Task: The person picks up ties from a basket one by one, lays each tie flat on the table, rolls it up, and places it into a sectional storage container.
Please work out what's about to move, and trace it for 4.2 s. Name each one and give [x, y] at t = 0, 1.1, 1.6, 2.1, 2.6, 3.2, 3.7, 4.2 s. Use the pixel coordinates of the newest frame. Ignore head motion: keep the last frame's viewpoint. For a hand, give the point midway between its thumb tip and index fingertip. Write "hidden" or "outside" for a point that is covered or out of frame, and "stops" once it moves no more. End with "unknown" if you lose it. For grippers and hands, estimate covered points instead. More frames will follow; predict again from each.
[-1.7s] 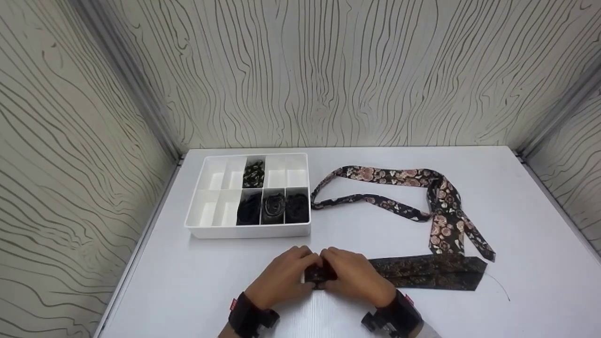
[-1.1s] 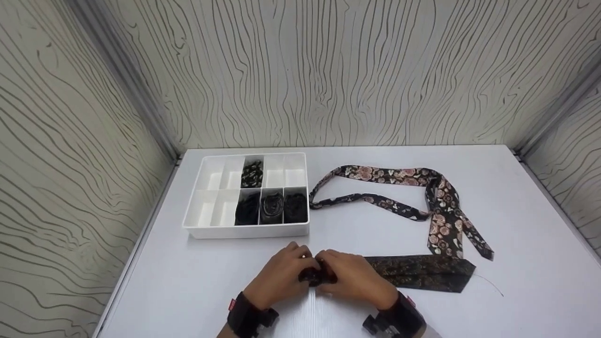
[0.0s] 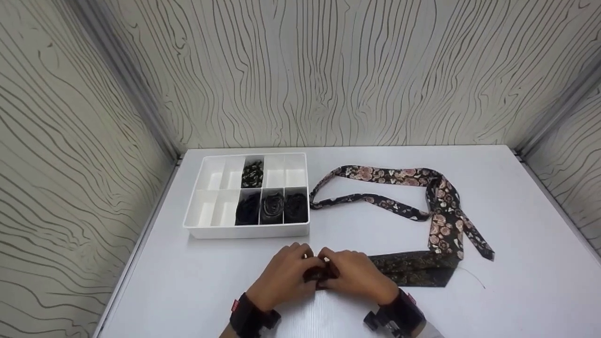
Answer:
dark brown patterned tie: [380, 267] [326, 276] [322, 277] [324, 275] [328, 276] [330, 275] [331, 274] [330, 268]
right hand: [326, 283] [327, 284] [327, 286] [329, 283] [332, 286] [335, 285] [346, 284] [342, 274]

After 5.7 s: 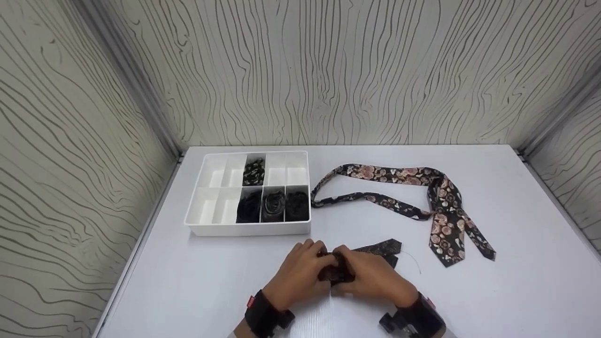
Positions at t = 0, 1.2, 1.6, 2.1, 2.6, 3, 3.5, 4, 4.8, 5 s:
dark brown patterned tie: [336, 269] [338, 271] [337, 272] [336, 272] [338, 272] [338, 268] [337, 264] [326, 248] [322, 246] [316, 227]
left hand: [340, 281] [344, 281] [343, 281] [344, 283] [348, 285] [347, 266] [345, 258] [337, 252] [331, 252] [325, 233]
right hand: [342, 279] [343, 281] [343, 280] [343, 281] [345, 281] [354, 275] [348, 269] [345, 251] [343, 249] [340, 237]

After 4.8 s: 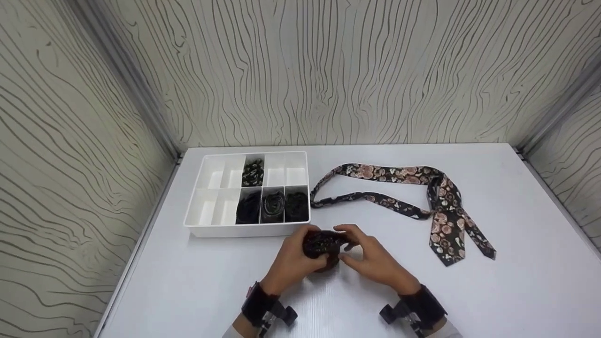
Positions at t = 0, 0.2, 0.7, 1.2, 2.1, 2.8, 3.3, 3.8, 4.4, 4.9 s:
dark brown patterned tie: [322, 247] [315, 228] [283, 168] [274, 161] [276, 166] [276, 168] stops
black and pink floral tie: [413, 176] [413, 176] [413, 176] [413, 176] [413, 176] [413, 176] [411, 175] [409, 175] [397, 187] [367, 215]
left hand: [331, 253] [325, 233] [292, 174] [280, 167] [283, 175] [280, 186] [277, 181] [321, 220] [327, 273] [281, 278]
right hand: [343, 249] [340, 238] [317, 212] [313, 213] [313, 214] [313, 215] [329, 212] [345, 230] [343, 264] [428, 224]

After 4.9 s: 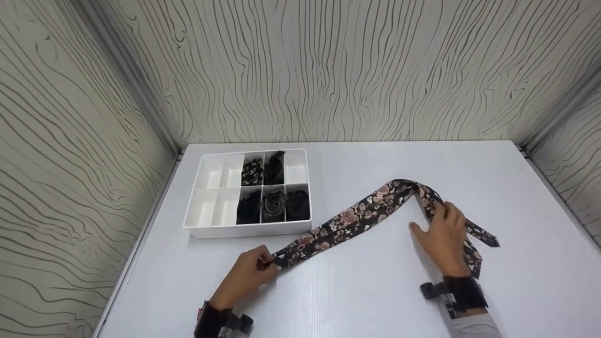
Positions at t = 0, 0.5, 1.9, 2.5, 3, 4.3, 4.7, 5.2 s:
black and pink floral tie: [368, 212] [360, 226] [346, 252] [350, 252] [356, 253] [366, 253] [378, 252] [389, 249]
left hand: [281, 275] [245, 255] [214, 251] [220, 253] [220, 250] [250, 249] [263, 261] [272, 273]
right hand: [429, 222] [454, 235] [466, 268] [482, 254] [459, 241] [383, 262] [396, 261] [408, 257]

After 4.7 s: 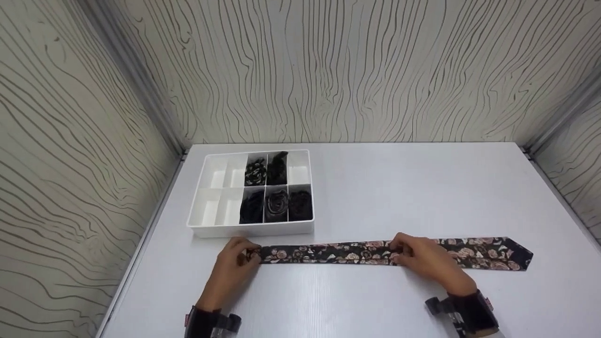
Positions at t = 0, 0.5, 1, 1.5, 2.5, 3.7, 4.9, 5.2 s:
black and pink floral tie: [380, 253] [391, 250] [398, 250] [405, 250] [408, 250] [411, 252] stops
left hand: [265, 261] [275, 272] [280, 273] [286, 269] [298, 268] [320, 269] [325, 272] [328, 270]
right hand: [398, 262] [410, 258] [315, 277] [296, 281] [303, 267] [322, 270] [327, 274] [330, 274]

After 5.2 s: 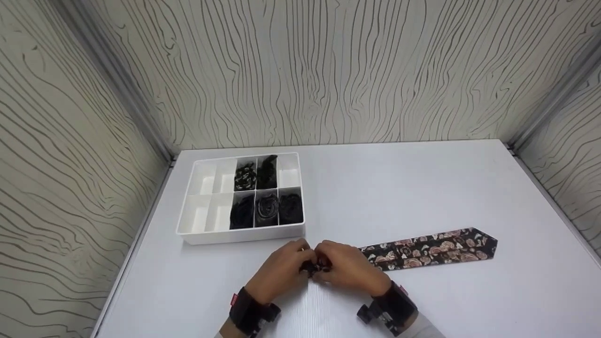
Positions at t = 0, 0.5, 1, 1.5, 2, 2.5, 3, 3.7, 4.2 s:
black and pink floral tie: [397, 254] [394, 256] [392, 256] [392, 256] [388, 257] [389, 256] [386, 257] [333, 266] [335, 267]
left hand: [319, 273] [319, 270] [318, 270] [324, 270] [321, 272] [330, 272] [331, 274] [333, 273] [338, 274]
right hand: [321, 276] [322, 276] [324, 276] [327, 276] [330, 276] [332, 276] [331, 276] [336, 278] [337, 278]

